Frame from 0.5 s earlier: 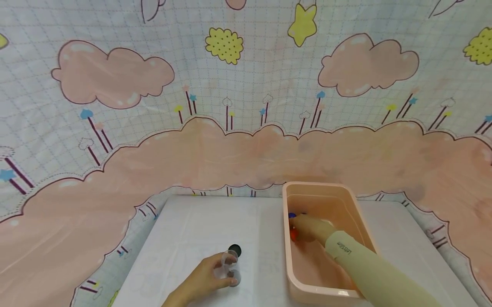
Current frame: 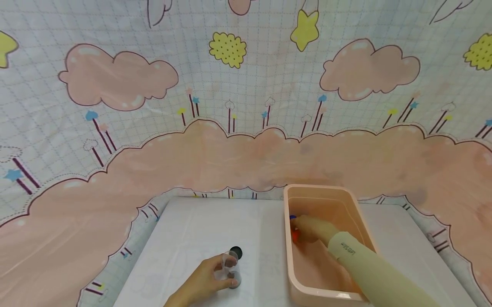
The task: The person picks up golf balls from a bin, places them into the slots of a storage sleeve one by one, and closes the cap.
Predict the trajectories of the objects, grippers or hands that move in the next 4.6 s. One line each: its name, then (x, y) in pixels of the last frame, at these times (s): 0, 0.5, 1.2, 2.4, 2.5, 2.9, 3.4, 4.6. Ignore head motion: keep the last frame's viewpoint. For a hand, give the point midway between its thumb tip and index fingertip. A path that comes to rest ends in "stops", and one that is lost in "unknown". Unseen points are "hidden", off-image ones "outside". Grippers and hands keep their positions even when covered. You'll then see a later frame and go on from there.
clear plastic tube sleeve: (232, 269) (232, 265) (233, 260) (237, 262) (238, 263) (239, 265) (246, 269) (251, 271)
orange golf ball: hidden (298, 229) (303, 222) (302, 228) (301, 230) (295, 244) (282, 255) (268, 260)
left hand: (232, 272) (233, 265) (234, 260) (237, 265) (237, 266) (240, 267) (246, 271) (253, 271)

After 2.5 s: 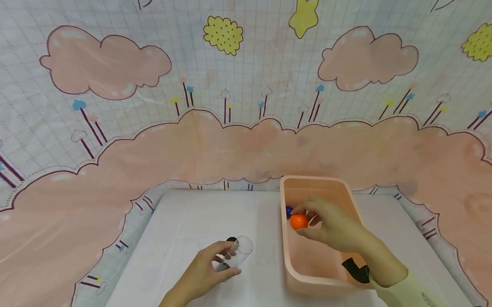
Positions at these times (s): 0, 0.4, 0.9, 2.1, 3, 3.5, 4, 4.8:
clear plastic tube sleeve: (234, 255) (236, 257) (242, 261) (248, 263) (249, 261) (248, 263) (245, 263) (242, 263)
orange golf ball: (298, 222) (292, 235) (279, 247) (265, 252) (237, 271) (237, 272) (234, 274) (231, 273)
left hand: (234, 258) (237, 259) (243, 263) (250, 263) (251, 262) (249, 263) (247, 264) (244, 264)
right hand: (289, 225) (282, 238) (270, 248) (255, 253) (255, 252) (254, 254) (259, 254) (282, 245)

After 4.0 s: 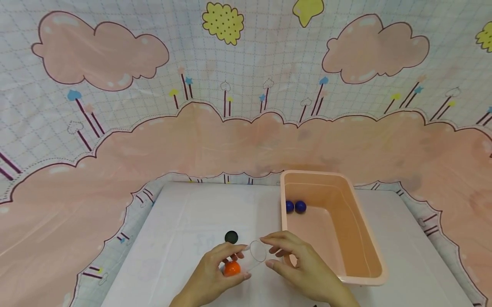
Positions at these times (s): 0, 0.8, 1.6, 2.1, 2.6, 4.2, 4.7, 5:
right hand: (258, 251) (280, 242) (293, 212) (295, 197) (295, 198) unknown

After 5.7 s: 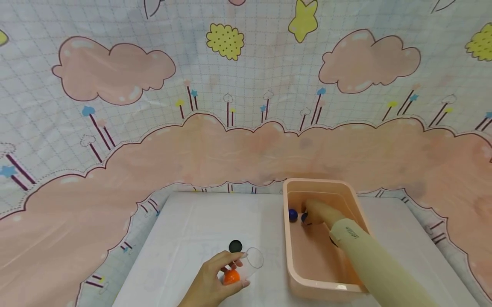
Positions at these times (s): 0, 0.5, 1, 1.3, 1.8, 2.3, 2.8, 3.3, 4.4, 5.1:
blue golf ball: (304, 217) (306, 212) (307, 206) (307, 204) (306, 210) (301, 227) (287, 243) (275, 250) (265, 256) (263, 256)
right hand: (303, 220) (298, 212) (298, 205) (297, 203) (296, 211) (292, 229) (277, 244) (265, 250) (255, 256) (254, 256)

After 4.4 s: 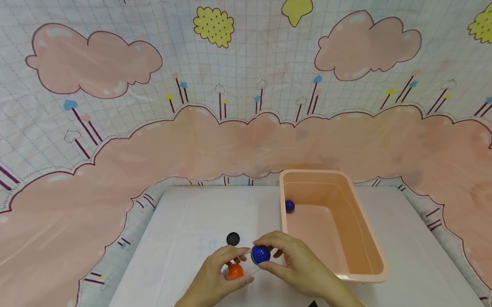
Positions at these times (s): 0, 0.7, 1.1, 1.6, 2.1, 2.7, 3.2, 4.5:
blue golf ball: (261, 254) (259, 254) (244, 265) (244, 265) stops
right hand: (250, 254) (250, 254) (250, 253) (251, 255) (256, 256) (269, 248) (282, 235) (292, 198)

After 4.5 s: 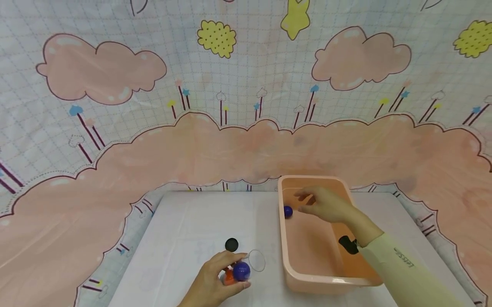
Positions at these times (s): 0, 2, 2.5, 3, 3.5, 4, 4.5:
blue golf ball: (288, 211) hidden hidden hidden (293, 212) (296, 208) (299, 206)

